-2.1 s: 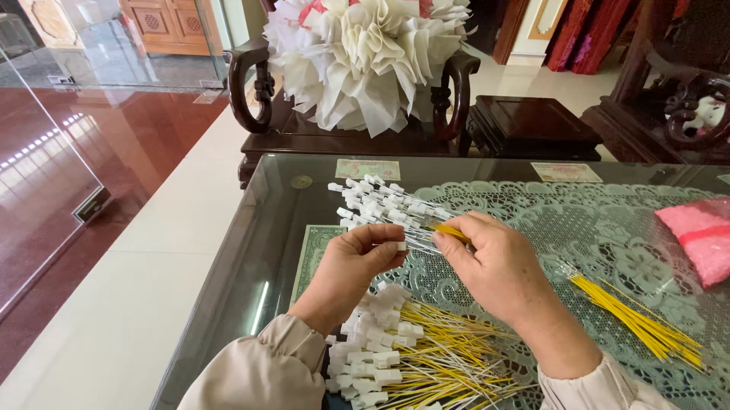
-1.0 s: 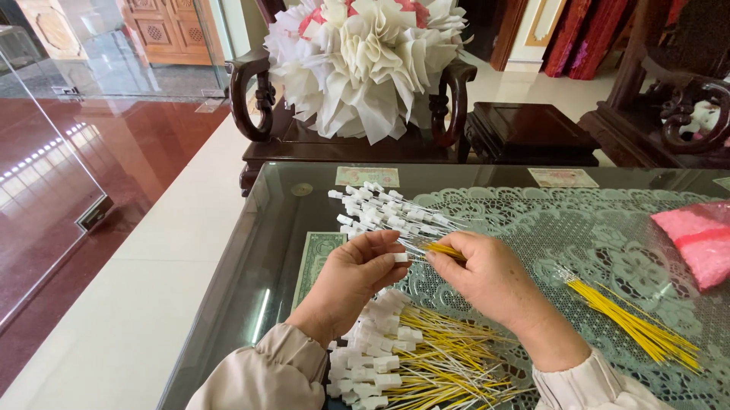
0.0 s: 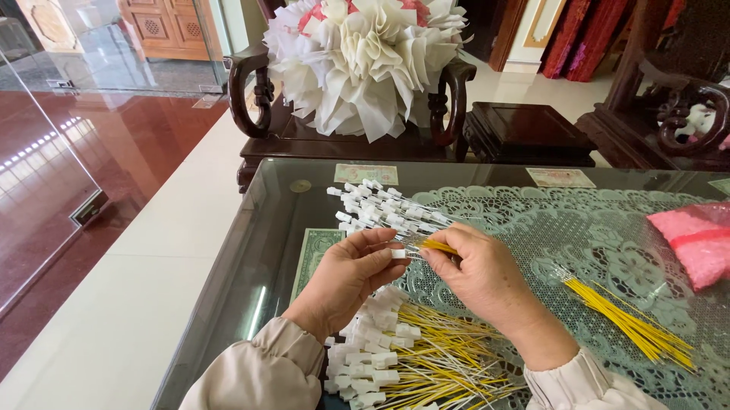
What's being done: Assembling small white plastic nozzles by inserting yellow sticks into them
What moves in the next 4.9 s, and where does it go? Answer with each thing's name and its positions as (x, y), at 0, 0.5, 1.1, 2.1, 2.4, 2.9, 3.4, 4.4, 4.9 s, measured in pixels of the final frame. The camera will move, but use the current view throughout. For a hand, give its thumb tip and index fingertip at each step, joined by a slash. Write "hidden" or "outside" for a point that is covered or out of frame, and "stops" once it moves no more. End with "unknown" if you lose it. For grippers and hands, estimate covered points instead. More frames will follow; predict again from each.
bunch of yellow sticks: (439, 246) (437, 245) (431, 253) (472, 207) (444, 234) (430, 247) (426, 256) (434, 258) (444, 253)
white plastic nozzle with stem: hidden hidden hidden (332, 232) (351, 234) hidden hidden hidden (392, 258)
left hand: (389, 251)/(393, 233) (388, 253)/(394, 235) (393, 256)/(396, 241) (340, 242)/(341, 222) (358, 242)/(358, 229) (371, 255)/(379, 248) (402, 260)/(399, 254) (397, 267)/(399, 263) (382, 259)/(390, 250)
right hand: (426, 249)/(427, 249) (425, 247)/(426, 247) (420, 255)/(420, 258) (474, 214)/(462, 231) (443, 236)/(437, 248) (433, 253)/(428, 263) (423, 262)/(416, 265) (420, 273)/(416, 272) (429, 262)/(427, 267)

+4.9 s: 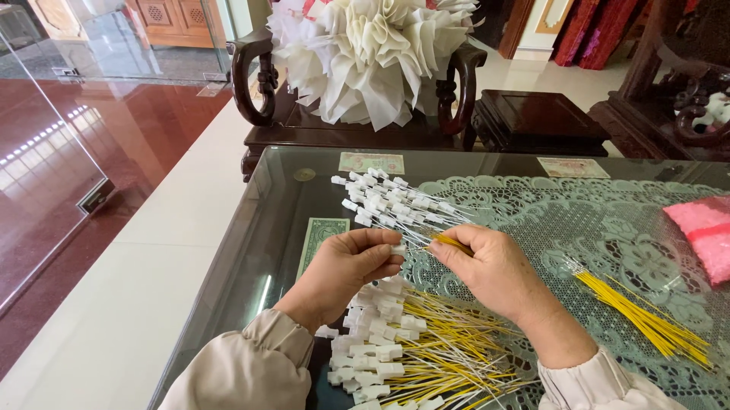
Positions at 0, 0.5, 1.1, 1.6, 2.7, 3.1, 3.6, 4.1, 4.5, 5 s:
bunch of yellow sticks: (452, 243) (449, 246) (447, 245) (443, 248) (457, 229) (474, 203) (449, 233) (435, 249) (430, 249) (436, 249)
white plastic nozzle with stem: (398, 248) (395, 251) (401, 252) (405, 255) (392, 260) (388, 262) (388, 262) hidden hidden hidden
left hand: (388, 249)/(396, 240) (395, 256)/(399, 240) (394, 251)/(399, 242) (400, 254)/(404, 245) (394, 269)/(400, 262) (349, 228)/(354, 213) (370, 234)/(374, 227) (411, 254)/(407, 254) stops
right hand: (436, 252)/(435, 257) (433, 254)/(432, 259) (434, 249)/(431, 254) (433, 253)/(430, 254) (451, 231)/(440, 244) (475, 212)/(462, 231) (445, 244)/(443, 253) (423, 258)/(424, 268) (421, 257)/(419, 272) (419, 259)/(417, 265)

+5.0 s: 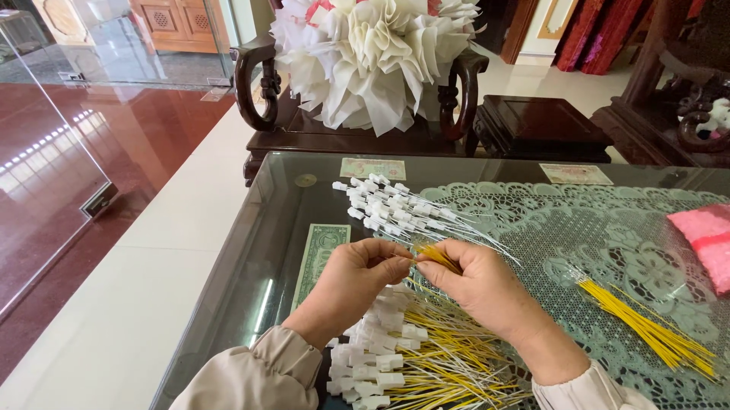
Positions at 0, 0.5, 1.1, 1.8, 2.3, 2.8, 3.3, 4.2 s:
bunch of yellow sticks: (437, 256) (436, 248) (450, 247) (447, 253) (444, 249) (443, 252) (437, 257) (425, 262)
left hand: (410, 262)/(413, 264) (410, 262)/(412, 266) (396, 259)/(405, 247) (393, 257)/(401, 241) (394, 259)/(401, 239) (394, 256)/(399, 241) (397, 257)/(400, 248) (402, 262)/(401, 254)
right hand: (420, 267)/(417, 272) (420, 256)/(424, 270) (438, 261)/(435, 260) (436, 262)/(434, 261) (439, 262)/(427, 262) (438, 262)/(434, 263) (428, 265)/(430, 264) (420, 266)/(421, 265)

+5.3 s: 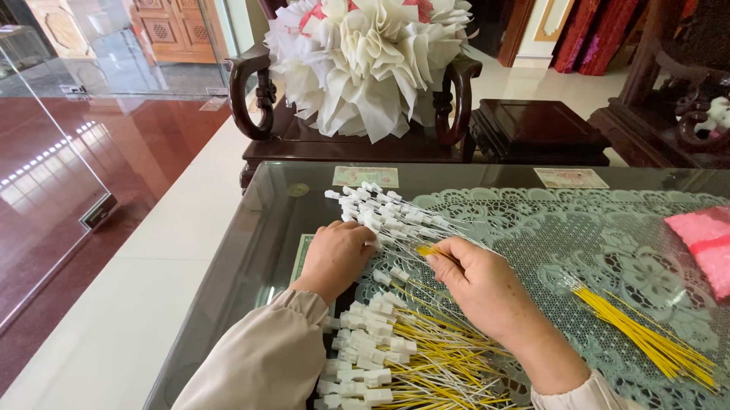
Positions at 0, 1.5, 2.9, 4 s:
bunch of yellow sticks: (429, 251) (437, 260) (425, 265) (438, 244)
white plastic nozzle with stem: (373, 243) hidden (393, 271) hidden
left hand: (376, 246)/(373, 242) (383, 263)/(392, 260) (389, 268)/(395, 263) (345, 225)/(354, 221)
right hand: (431, 260)/(436, 272) (422, 266)/(421, 275) (415, 273)/(419, 278) (436, 251)/(430, 264)

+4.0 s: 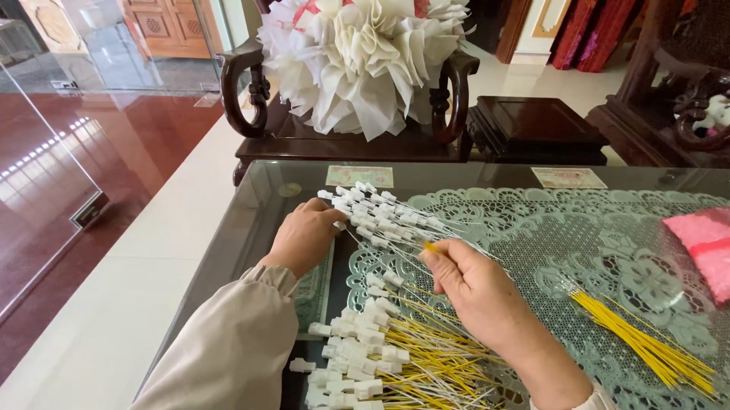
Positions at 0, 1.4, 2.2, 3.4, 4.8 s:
bunch of yellow sticks: (432, 248) (402, 276) (432, 268) (412, 282) (444, 257)
white plastic nozzle with stem: (340, 225) hidden (374, 277) (381, 287) hidden
left hand: (338, 226)/(347, 222) (384, 277)/(391, 282) (364, 269)/(381, 273) (378, 270)/(392, 288) (358, 237)/(365, 230)
right hand: (430, 256)/(424, 269) (396, 286)/(394, 294) (419, 272)/(421, 278) (402, 287)/(405, 298) (429, 263)/(425, 272)

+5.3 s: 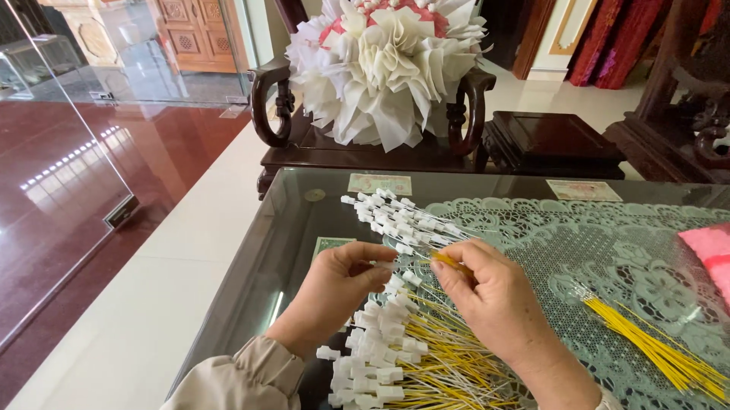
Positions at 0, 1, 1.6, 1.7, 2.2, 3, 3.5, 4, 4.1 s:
bunch of yellow sticks: (452, 263) (447, 274) (446, 277) (447, 277) (446, 276) (448, 276) (443, 280) (433, 281) (432, 279)
white plastic nozzle with stem: (386, 265) (399, 273) (401, 276) (402, 276) (403, 276) (402, 278) (406, 280) stops
left hand: (391, 272)/(397, 259) (390, 270)/(394, 257) (393, 273)/(396, 262) (394, 273)/(397, 263) (394, 273)/(397, 264) (391, 273)/(397, 266) (397, 276)/(400, 270) (403, 281)/(402, 274) (396, 279)/(401, 264)
right hand: (437, 268)/(438, 271) (435, 279)/(444, 298) (436, 283)/(442, 295) (433, 282)/(432, 289) (430, 282)/(432, 287) (438, 281)/(443, 291) (431, 286)/(435, 291) (423, 283)/(422, 289) (423, 285)/(419, 289)

